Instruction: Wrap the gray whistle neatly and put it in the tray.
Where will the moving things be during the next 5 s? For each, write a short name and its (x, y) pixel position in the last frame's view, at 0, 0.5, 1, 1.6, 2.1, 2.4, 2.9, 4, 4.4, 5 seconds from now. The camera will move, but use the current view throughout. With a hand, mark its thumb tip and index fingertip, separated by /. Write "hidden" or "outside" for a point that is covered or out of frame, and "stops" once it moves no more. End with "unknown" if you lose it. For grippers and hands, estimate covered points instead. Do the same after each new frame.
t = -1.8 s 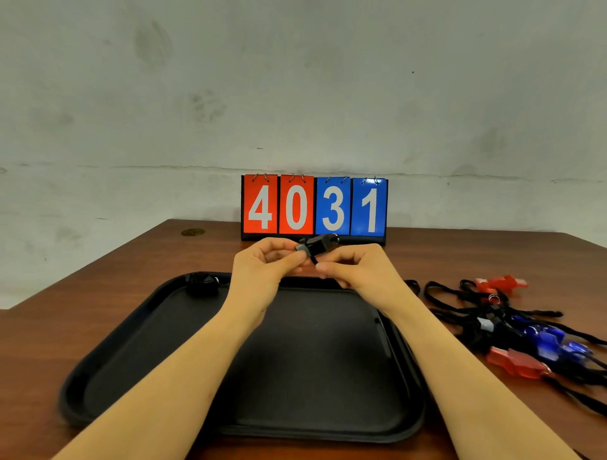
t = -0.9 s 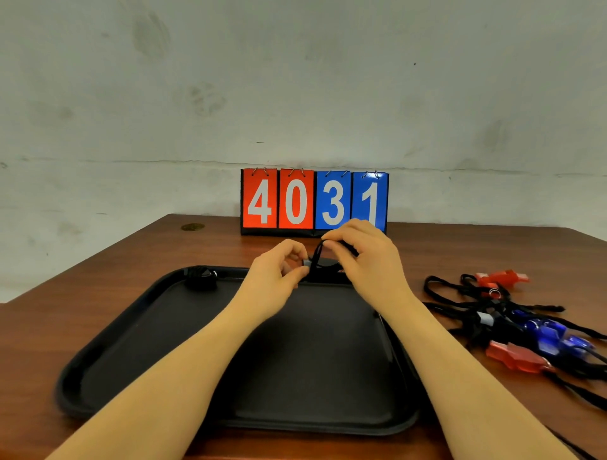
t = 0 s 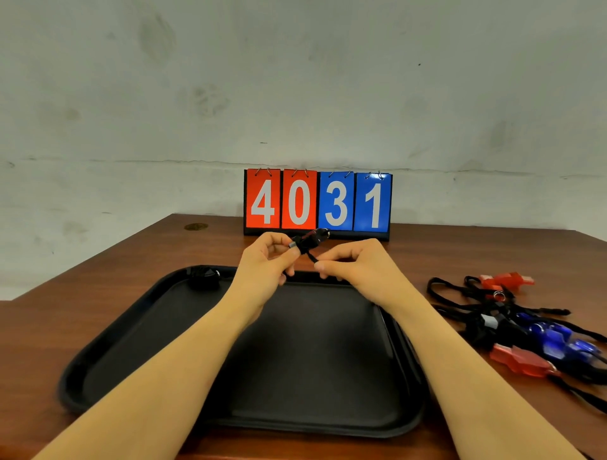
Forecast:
black and gray whistle with lanyard: (309, 240) (305, 257) (325, 273) (314, 238) (301, 246) (314, 260) (326, 260) (303, 255) (316, 262) (321, 250)
left hand: (298, 249)/(298, 244) (293, 254)/(294, 247) (311, 269)/(315, 263) (300, 246)/(300, 238) (288, 248)/(286, 240) (299, 259)/(302, 252) (308, 260)/(312, 252) (288, 253)/(289, 246) (300, 259)/(303, 251) (305, 255)/(307, 247)
right hand: (315, 262)/(312, 267) (316, 254)/(309, 251) (331, 243)/(327, 238) (318, 253)/(311, 249) (313, 253)/(306, 258) (322, 246)/(314, 242) (334, 239)/(332, 235) (319, 249)/(312, 249) (329, 242)/(320, 242) (335, 242)/(327, 234)

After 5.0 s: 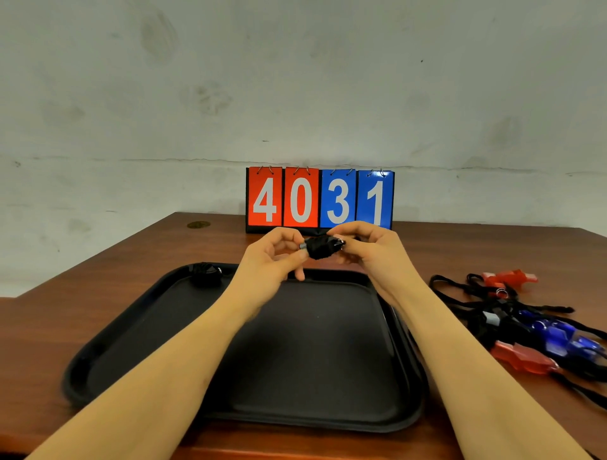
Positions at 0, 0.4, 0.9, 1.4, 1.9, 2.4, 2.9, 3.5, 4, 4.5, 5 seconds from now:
black and gray whistle with lanyard: (322, 247) (314, 241) (313, 249) (310, 253) (307, 253) (305, 255) (305, 260) (298, 254) (300, 262) stops
left hand: (306, 252)/(308, 244) (302, 249)/(300, 241) (314, 257)/(314, 239) (318, 260)/(318, 235) (323, 258)/(316, 233) (319, 263)/(316, 241) (320, 266)/(315, 245) (316, 255)/(306, 243) (319, 265)/(309, 247) stops
right hand: (336, 239)/(328, 231) (324, 240)/(320, 235) (324, 250)/(319, 242) (320, 247)/(324, 243) (320, 249)/(322, 242) (326, 248)/(317, 240) (323, 247)/(318, 237) (315, 254)/(312, 240) (317, 260)/(315, 252) (318, 262)/(314, 257) (318, 270)/(319, 261)

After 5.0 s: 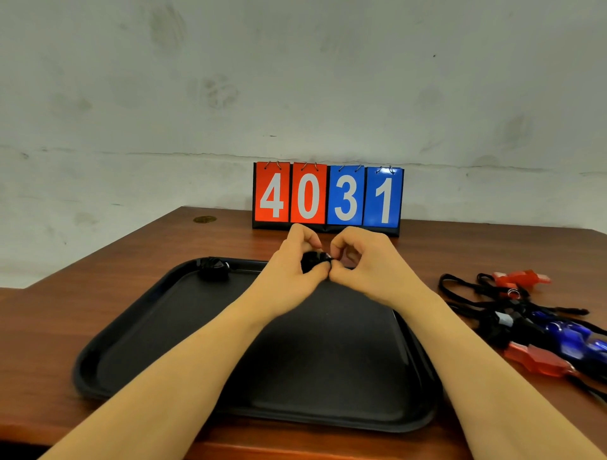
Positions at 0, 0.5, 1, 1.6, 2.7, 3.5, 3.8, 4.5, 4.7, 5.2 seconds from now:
black and gray whistle with lanyard: (314, 260) (307, 257) (312, 264) (312, 260) (309, 253) (307, 240) (282, 238) (192, 294) (189, 292) (185, 291)
left hand: (330, 262)/(322, 242) (323, 257)/(319, 247) (324, 261)/(325, 250) (331, 263)/(324, 248) (323, 256)/(307, 230) (326, 242)/(315, 225) (297, 246)/(294, 222) (199, 306)/(199, 284) (195, 297)/(197, 275) (187, 301)/(190, 269)
right hand: (328, 266)/(329, 258) (325, 257)/(320, 253) (324, 269)/(323, 263) (326, 258)/(325, 255) (325, 249)/(318, 240) (325, 234)/(328, 237) (303, 231)/(304, 233) (211, 293)/(219, 297) (204, 290)/(213, 294) (199, 294)/(208, 289)

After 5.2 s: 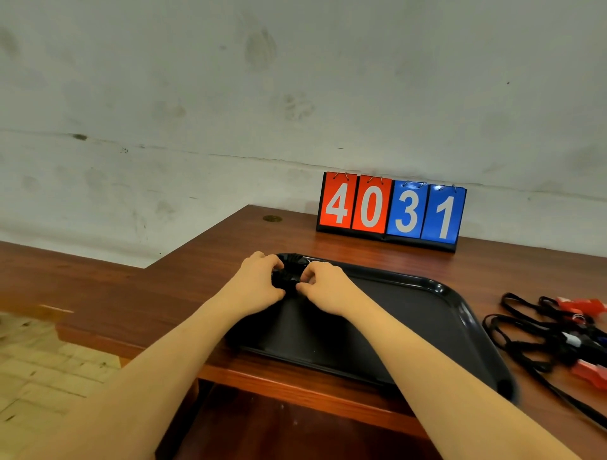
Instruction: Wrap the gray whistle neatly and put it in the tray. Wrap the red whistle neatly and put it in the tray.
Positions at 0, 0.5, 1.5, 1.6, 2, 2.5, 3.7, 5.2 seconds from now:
red whistle with black lanyard: (592, 376) (592, 376) (592, 376) (599, 366) (588, 344) (503, 283) (404, 245) (418, 277)
left hand: (284, 288)/(284, 262) (319, 279)/(319, 268) (569, 372)/(552, 345) (570, 365)/(559, 340) (573, 324)/(564, 310) (485, 270)/(484, 266) (391, 248)/(394, 240) (402, 273)/(412, 260)
right hand: (295, 283)/(299, 280) (353, 281)/(349, 288) (582, 375)/(585, 357) (585, 374)/(578, 352) (571, 342)/(576, 315) (522, 294)/(506, 293) (438, 241)/(433, 246) (405, 257)/(401, 253)

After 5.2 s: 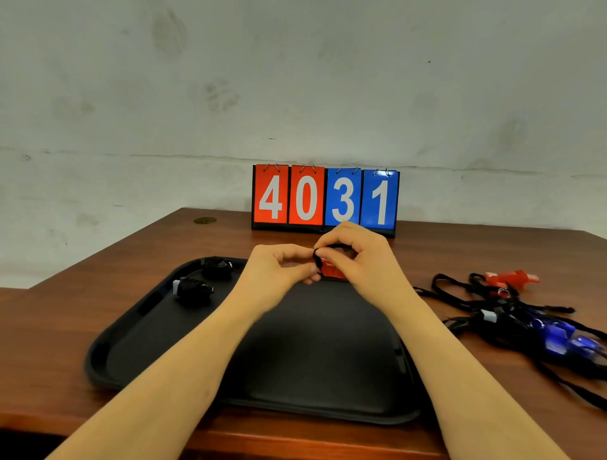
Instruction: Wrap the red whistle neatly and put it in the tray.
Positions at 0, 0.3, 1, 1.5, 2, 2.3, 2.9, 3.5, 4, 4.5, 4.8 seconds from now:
red whistle with black lanyard: (331, 270) (340, 279) (318, 233) (308, 241) (332, 270) (340, 273) (320, 240) (313, 251) (334, 272) (337, 257) (324, 247)
left hand: (316, 267)/(324, 252) (320, 277)/(324, 264) (299, 244)/(301, 234) (291, 244)/(293, 236) (314, 266)/(320, 259) (320, 269)/(327, 263) (300, 246)/(306, 242) (297, 251)/(300, 245) (316, 266)/(321, 262) (315, 259)/(322, 253) (305, 249)/(310, 244)
right hand: (318, 249)/(313, 244) (326, 245)/(324, 238) (312, 256)/(307, 259) (317, 248)/(311, 246) (327, 241)/(322, 237) (336, 239)/(331, 234) (318, 264)/(313, 271) (324, 244)/(317, 241) (330, 244)/(325, 238) (335, 248)/(331, 248) (318, 263)/(322, 278)

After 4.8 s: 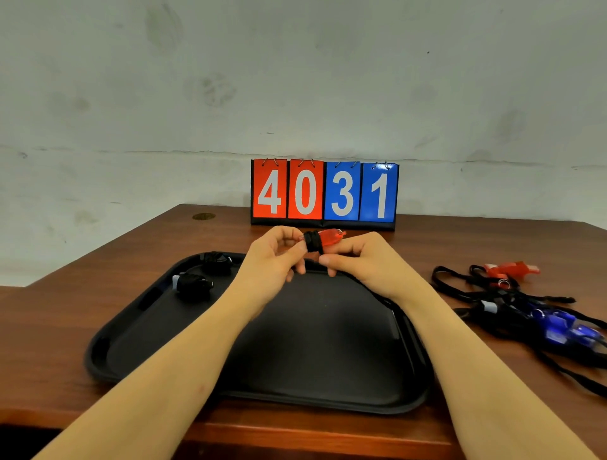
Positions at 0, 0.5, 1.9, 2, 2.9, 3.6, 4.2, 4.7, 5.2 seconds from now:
red whistle with black lanyard: (323, 239) (310, 240) (319, 235) (317, 236) (323, 251) (329, 244) (319, 232) (314, 242) (311, 247)
left hand: (304, 242)/(309, 237) (293, 241)/(295, 236) (300, 242)/(306, 236) (299, 242)/(304, 236) (304, 249)/(309, 244) (309, 247)/(315, 240) (302, 244)/(303, 235) (317, 248)/(310, 213) (317, 255)/(316, 233)
right hand: (318, 256)/(322, 271) (322, 245)/(317, 247) (321, 248)/(319, 256) (320, 251)/(318, 259) (333, 232)/(325, 230) (341, 230)/(332, 222) (329, 234)/(325, 227) (324, 242)/(319, 229) (321, 245)/(324, 240)

